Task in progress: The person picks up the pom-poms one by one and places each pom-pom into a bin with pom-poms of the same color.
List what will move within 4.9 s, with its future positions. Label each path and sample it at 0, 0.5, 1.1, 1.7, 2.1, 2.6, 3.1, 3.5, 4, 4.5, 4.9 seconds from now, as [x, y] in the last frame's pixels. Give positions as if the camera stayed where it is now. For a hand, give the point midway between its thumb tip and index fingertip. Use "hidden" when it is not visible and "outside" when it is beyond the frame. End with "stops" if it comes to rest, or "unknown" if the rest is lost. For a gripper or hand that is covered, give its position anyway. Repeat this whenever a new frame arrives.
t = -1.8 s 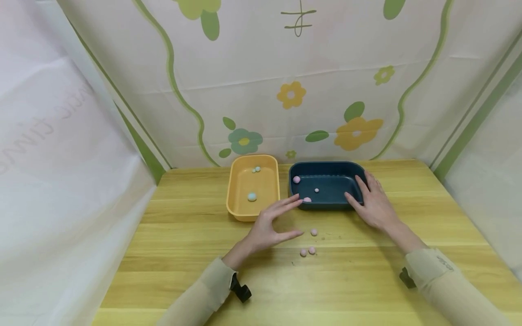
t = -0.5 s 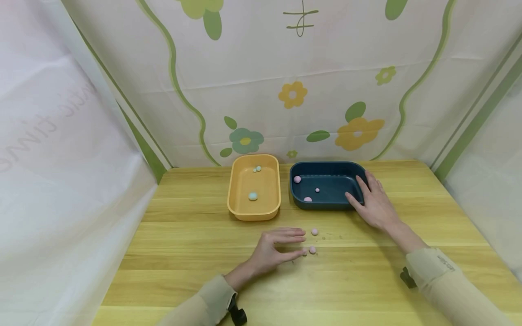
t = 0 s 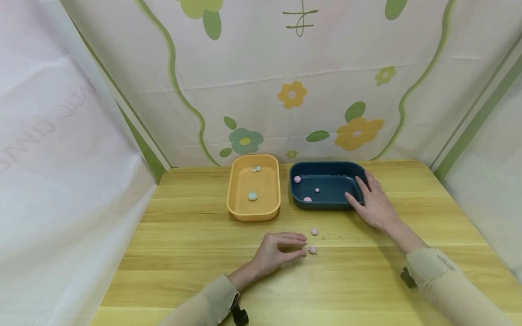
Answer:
pink pom-pom: [304, 252] [304, 252] [302, 249] [303, 236] [307, 222] [312, 202] [314, 187] [315, 180] [317, 185] stops
left hand: [306, 252] [308, 255] [304, 252] [307, 238] [309, 224] [314, 204] [317, 188] [318, 181] [319, 178] [310, 193] [313, 213]

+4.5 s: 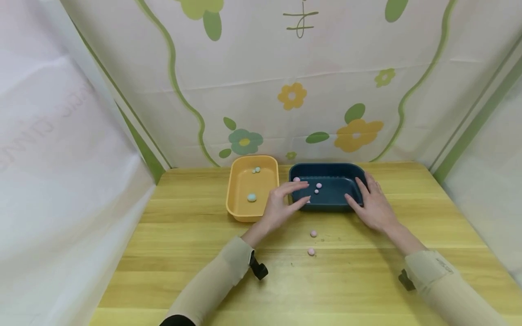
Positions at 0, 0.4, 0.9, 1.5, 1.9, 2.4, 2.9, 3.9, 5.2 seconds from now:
pink pom-pom: [312, 251] [312, 251] [312, 251] [312, 251] [312, 251] [312, 253] [309, 249] [306, 193] [312, 183]
left hand: [310, 194] [313, 215] [312, 234] [314, 250] [314, 250] [316, 255] [314, 251] [308, 196] [314, 186]

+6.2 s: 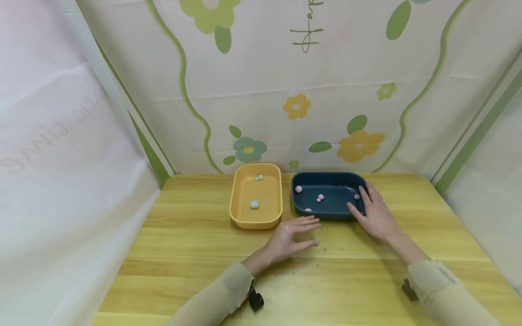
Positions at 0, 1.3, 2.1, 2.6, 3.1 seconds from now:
pink pom-pom: [316, 242] [313, 245] [309, 214] [314, 207] [317, 198]
left hand: [320, 237] [317, 248] [313, 216] [316, 209] [320, 200]

